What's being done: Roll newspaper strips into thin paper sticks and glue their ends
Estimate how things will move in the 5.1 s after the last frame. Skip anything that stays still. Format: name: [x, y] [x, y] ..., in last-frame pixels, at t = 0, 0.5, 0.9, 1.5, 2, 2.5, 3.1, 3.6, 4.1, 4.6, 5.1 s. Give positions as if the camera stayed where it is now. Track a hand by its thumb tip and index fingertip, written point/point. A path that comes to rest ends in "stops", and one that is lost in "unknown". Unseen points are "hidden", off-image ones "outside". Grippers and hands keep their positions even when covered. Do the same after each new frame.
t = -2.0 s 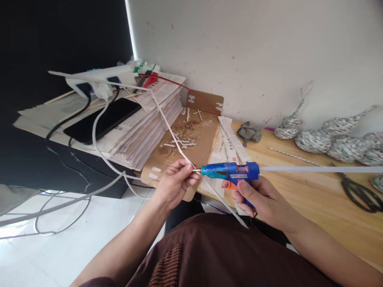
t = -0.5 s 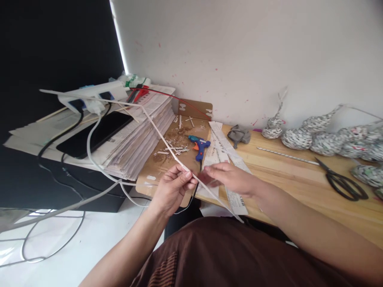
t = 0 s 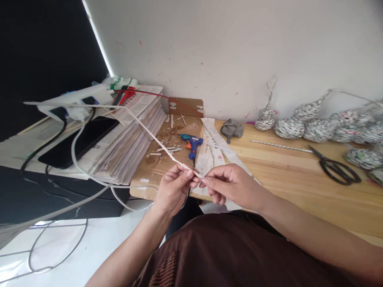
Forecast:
long white rolled paper stick: [168, 151] [177, 153] [180, 155] [175, 152] [202, 157] [237, 163] [250, 162] [315, 161] [365, 187] [382, 182] outside
left hand: [192, 172]/[190, 171] [196, 168]/[197, 169] [197, 168]/[196, 168] [207, 173]/[207, 171] [179, 150]/[178, 149] [210, 156]/[206, 156] [205, 154]/[206, 154] [208, 156]/[205, 148] [208, 165]/[203, 159] [209, 167]/[205, 161] [210, 168]/[205, 162]
right hand: [202, 180]/[206, 191] [213, 179]/[211, 186] [211, 183]/[210, 181] [217, 180]/[217, 181] [259, 184]/[251, 182] [257, 184]/[253, 185] [277, 180]/[277, 186] [340, 172]/[334, 174] [355, 178]/[355, 175] [292, 151]/[288, 151] [380, 136]/[367, 138]

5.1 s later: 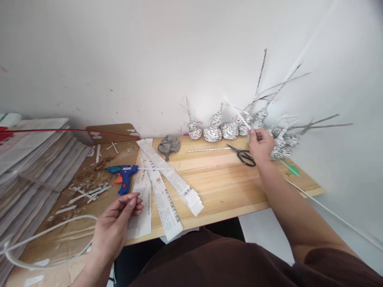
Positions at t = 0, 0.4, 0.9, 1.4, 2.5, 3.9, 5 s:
long white rolled paper stick: [286, 180] [276, 151] [265, 152] [261, 154] [237, 170] stops
short striped thin stick: [209, 150] [209, 150] [209, 150] [209, 150] [168, 179] [163, 191] [206, 166]
left hand: [137, 201]/[136, 195] [138, 201]/[137, 194] [136, 202]/[135, 195] [138, 201]/[137, 195] [151, 192]/[150, 182] [157, 190]/[159, 190] [140, 195]/[147, 192]
right hand: [251, 130]/[249, 132] [266, 144]/[265, 144] [227, 136]/[224, 135] [215, 139]/[212, 137] [177, 178]/[173, 179] [169, 192]/[167, 192] [192, 198]/[183, 190]

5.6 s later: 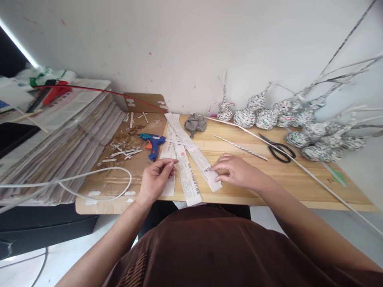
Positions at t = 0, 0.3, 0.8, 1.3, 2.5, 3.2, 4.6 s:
gray crumpled work glove: [196, 124] [196, 124] [196, 124] [196, 124] [192, 124] [194, 126] [207, 124]
newspaper strip with green picture: [198, 157] [198, 157] [198, 158] [221, 141] [197, 184] [191, 180] [242, 112]
left hand: [174, 164]/[177, 162] [175, 165]/[178, 163] [175, 165]/[177, 163] [175, 165]/[177, 163] [197, 168]/[197, 175] [187, 162]/[191, 168] [159, 174]/[184, 197]
right hand: [214, 179]/[209, 173] [214, 178]/[208, 175] [215, 170]/[212, 172] [256, 133]/[255, 130] [193, 126]/[191, 120] [196, 122]/[196, 120] [378, 44]/[379, 33]

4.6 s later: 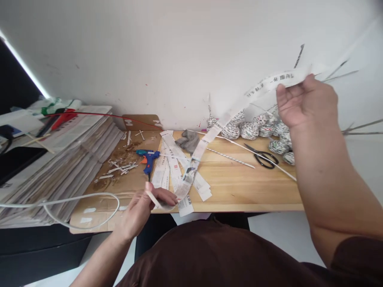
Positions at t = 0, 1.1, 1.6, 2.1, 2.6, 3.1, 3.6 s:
gray crumpled work glove: [189, 141] [189, 141] [189, 141] [191, 138] [192, 131] [200, 137] [201, 140]
newspaper strip with green picture: [218, 128] hidden hidden hidden [245, 170] [238, 183] [230, 192]
newspaper strip with red logo: [165, 206] [172, 177] [191, 178] [199, 178] stops
left hand: [151, 184]/[175, 205] [184, 135]/[184, 137] unknown

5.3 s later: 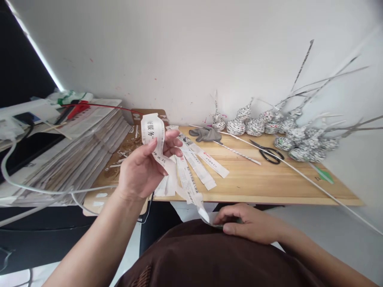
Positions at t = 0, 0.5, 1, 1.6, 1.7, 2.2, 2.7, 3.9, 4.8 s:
gray crumpled work glove: [206, 134] [206, 134] [206, 134] [206, 134] [206, 134] [206, 134] [199, 133] [195, 126] [195, 126]
newspaper strip with green picture: [186, 185] [188, 178] [192, 199] [188, 193] [187, 190] [177, 174] [188, 175] [188, 179] [186, 178]
left hand: [156, 137]/[177, 135] [162, 149]/[172, 143] [199, 185]/[200, 174] [200, 176]/[201, 178] [200, 170]/[202, 171] [190, 139]/[191, 139] [201, 150]/[203, 151] [202, 146]/[203, 151] [200, 142]/[202, 147]
right hand: [224, 225]/[217, 224] [217, 205]/[211, 199] [218, 213]/[217, 221] [213, 193]/[206, 197] [210, 185]/[205, 188] [201, 152]/[201, 160] [202, 129]/[203, 132] [206, 134]/[204, 139] [200, 131]/[201, 138]

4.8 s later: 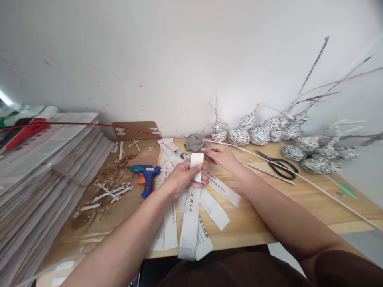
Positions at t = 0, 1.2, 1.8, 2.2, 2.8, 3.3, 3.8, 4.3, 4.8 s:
right hand: [202, 149]/[203, 156] [202, 142]/[202, 141] [202, 161]/[201, 169] [202, 162]/[201, 169] [203, 161]/[199, 166] [203, 160]/[200, 166] [203, 159]/[199, 164] [202, 157]/[202, 163] [205, 153]/[206, 162]

